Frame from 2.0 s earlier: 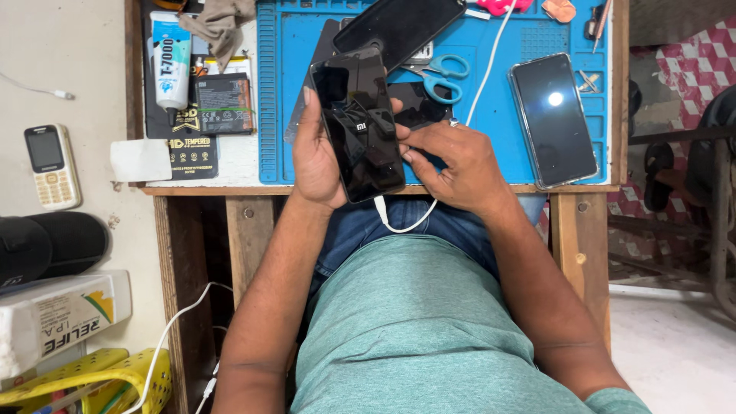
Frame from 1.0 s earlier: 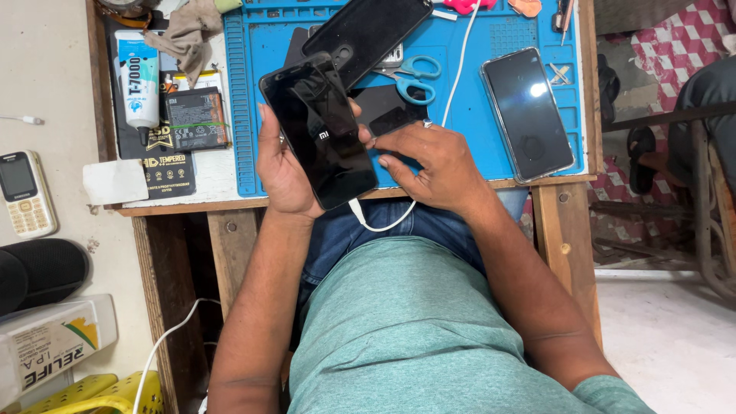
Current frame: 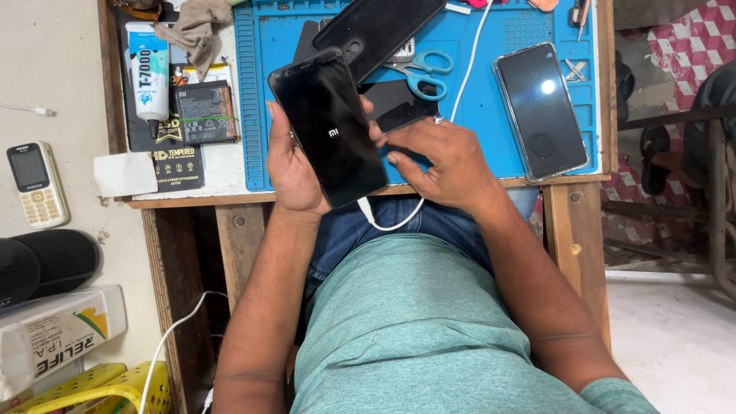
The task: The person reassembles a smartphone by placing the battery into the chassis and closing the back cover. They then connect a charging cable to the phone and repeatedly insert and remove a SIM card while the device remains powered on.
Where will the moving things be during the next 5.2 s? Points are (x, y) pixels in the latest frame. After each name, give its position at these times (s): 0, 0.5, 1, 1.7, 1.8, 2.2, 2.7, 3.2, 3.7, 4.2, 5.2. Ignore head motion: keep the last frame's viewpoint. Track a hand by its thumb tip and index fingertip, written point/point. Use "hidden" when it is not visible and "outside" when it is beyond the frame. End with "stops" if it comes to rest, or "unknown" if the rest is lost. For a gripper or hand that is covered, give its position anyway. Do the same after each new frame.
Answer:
black Mi smartphone: (329, 129) (342, 136) (339, 136) (342, 136) stops
left hand: (266, 106)/(348, 94) (280, 102)/(350, 96) (282, 99)/(349, 103) (284, 103)/(347, 99) (283, 104)/(351, 98) (285, 104)/(359, 105) (286, 102)/(361, 103) (286, 104)/(351, 100) (275, 107)/(356, 103) (265, 113)/(374, 115) (271, 112)/(378, 124)
right hand: (385, 157)/(385, 145) (392, 139)/(389, 117) (388, 142)/(380, 121) (387, 145)/(384, 124) (386, 146)/(384, 125) (391, 143)/(387, 121) (391, 142)/(387, 120) (395, 142)/(393, 119) (397, 136)/(393, 116) (401, 126)/(395, 107) (404, 130)/(397, 111)

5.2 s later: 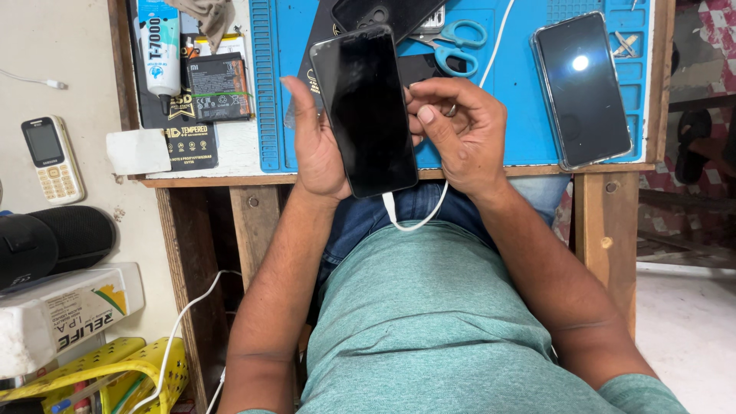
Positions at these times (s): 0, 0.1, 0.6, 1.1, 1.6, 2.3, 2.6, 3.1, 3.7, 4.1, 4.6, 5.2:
left hand: (284, 87)/(397, 102) (290, 83)/(401, 103) (297, 79)/(403, 92) (294, 78)/(398, 91) (373, 105)/(382, 91) (371, 107)/(375, 96) (375, 111)/(369, 93) (381, 121)/(370, 91) (391, 123)/(376, 90) stops
right hand: (425, 109)/(419, 88) (430, 106)/(423, 89) (427, 106)/(420, 98) (427, 107)/(419, 98) (426, 108)/(419, 98) (423, 126)/(415, 108) (417, 167)/(402, 129) (398, 139)/(400, 107) (401, 134)/(398, 103) (403, 135)/(407, 99) (399, 134)/(399, 99) (402, 132)/(397, 99)

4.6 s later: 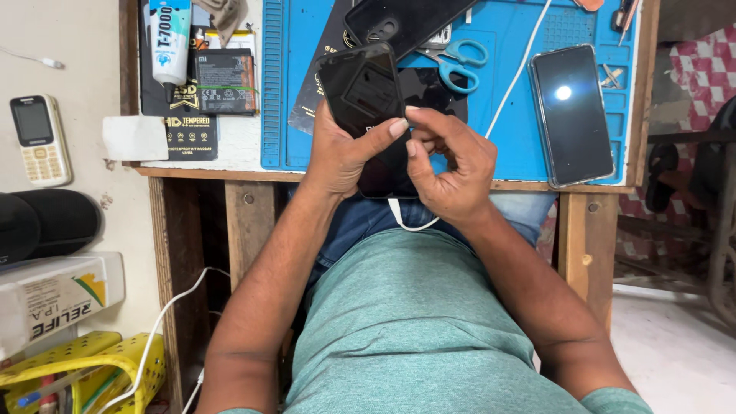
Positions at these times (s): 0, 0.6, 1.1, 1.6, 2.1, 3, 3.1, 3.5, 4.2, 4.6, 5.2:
black Mi smartphone: (368, 120) (366, 122) (373, 119) (372, 121) (371, 121) (379, 118) (381, 120) (379, 121) (379, 119) (382, 116) (375, 112)
left hand: (401, 126)/(388, 94) (401, 124)/(388, 96) (403, 125)/(392, 96) (400, 127)/(389, 94) (402, 128)/(390, 97) (411, 127)/(398, 93) (411, 128)/(398, 93) (410, 129)/(396, 95) (409, 124)/(399, 97) (345, 79)/(386, 75) (359, 79)/(375, 70)
right hand: (410, 140)/(415, 106) (413, 138)/(413, 105) (415, 139)/(428, 95) (420, 135)/(422, 110) (416, 133)/(416, 118) (424, 131)/(431, 106) (424, 129)/(434, 105) (424, 129)/(428, 109) (425, 127)/(425, 111) (425, 113)/(422, 82) (429, 137)/(417, 100)

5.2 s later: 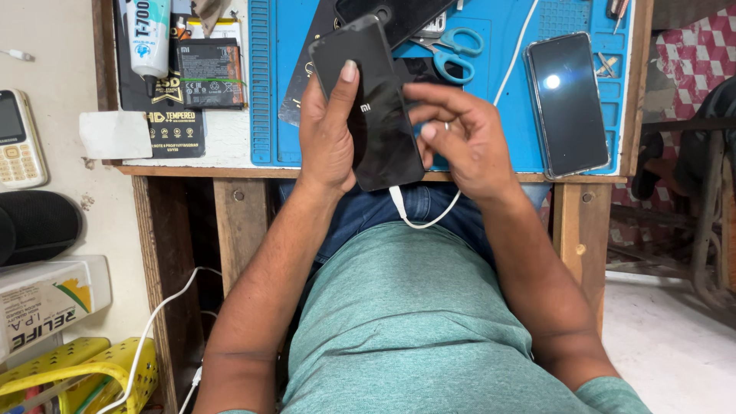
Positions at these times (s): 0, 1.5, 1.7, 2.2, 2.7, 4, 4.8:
black Mi smartphone: (367, 103) (361, 115) (370, 119) (371, 122) (376, 121) (369, 118) (378, 106)
left hand: (349, 68)/(365, 59) (370, 103)/(328, 36) (379, 109)/(340, 36) (377, 113)/(350, 39) (383, 125)/(349, 35) (374, 111)/(351, 43) (368, 93)/(351, 44)
right hand: (423, 129)/(410, 90) (393, 199)/(396, 147) (398, 198)/(401, 151) (393, 202)/(396, 153) (395, 200)/(399, 149) (395, 200)/(399, 151) (414, 182)/(416, 135)

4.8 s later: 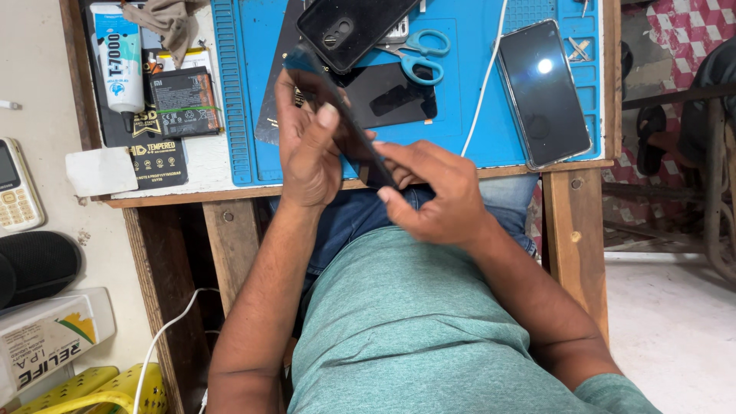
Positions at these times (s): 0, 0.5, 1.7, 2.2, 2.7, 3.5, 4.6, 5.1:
black Mi smartphone: (340, 120) (366, 108) (372, 111) (373, 112) (373, 111) (349, 117) (372, 136) (376, 134)
left hand: (327, 108)/(309, 61) (362, 143)/(302, 57) (348, 123)/(319, 57) (350, 120)/(322, 60) (353, 119)/(323, 62) (387, 158)/(315, 62) (399, 173)/(346, 54) (406, 176)/(343, 53)
right hand: (386, 190)/(380, 144) (420, 144)/(399, 104) (412, 155)/(403, 107) (413, 155)/(404, 110) (413, 156)/(404, 110) (373, 190)/(380, 128) (394, 123)/(394, 49) (419, 118)/(394, 46)

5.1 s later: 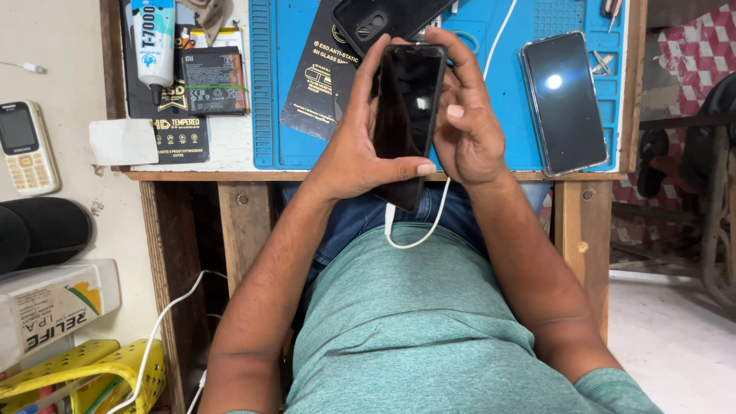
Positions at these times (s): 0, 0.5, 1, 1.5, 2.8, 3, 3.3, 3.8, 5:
black Mi smartphone: (406, 124) (407, 124) (375, 78) (369, 78) (431, 140) (426, 140) (373, 110) (344, 65) outside
white charging cable: (438, 216) (438, 216) (438, 216) (486, 117) (507, 88) stops
left hand: (431, 169)/(381, 41) (416, 151)/(377, 45) (369, 93)/(326, 34) (371, 99)/(314, 42) (417, 166)/(423, 126) (402, 163)/(391, 118) (368, 164)/(348, 127) (341, 80)/(343, 52) outside
right hand: (453, 112)/(434, 39) (455, 104)/(431, 36) (447, 131)/(466, 111) (416, 153)/(433, 151) (447, 144)/(462, 112) (462, 143)/(466, 125) (434, 147)/(439, 107) (340, 164)/(360, 125) outside

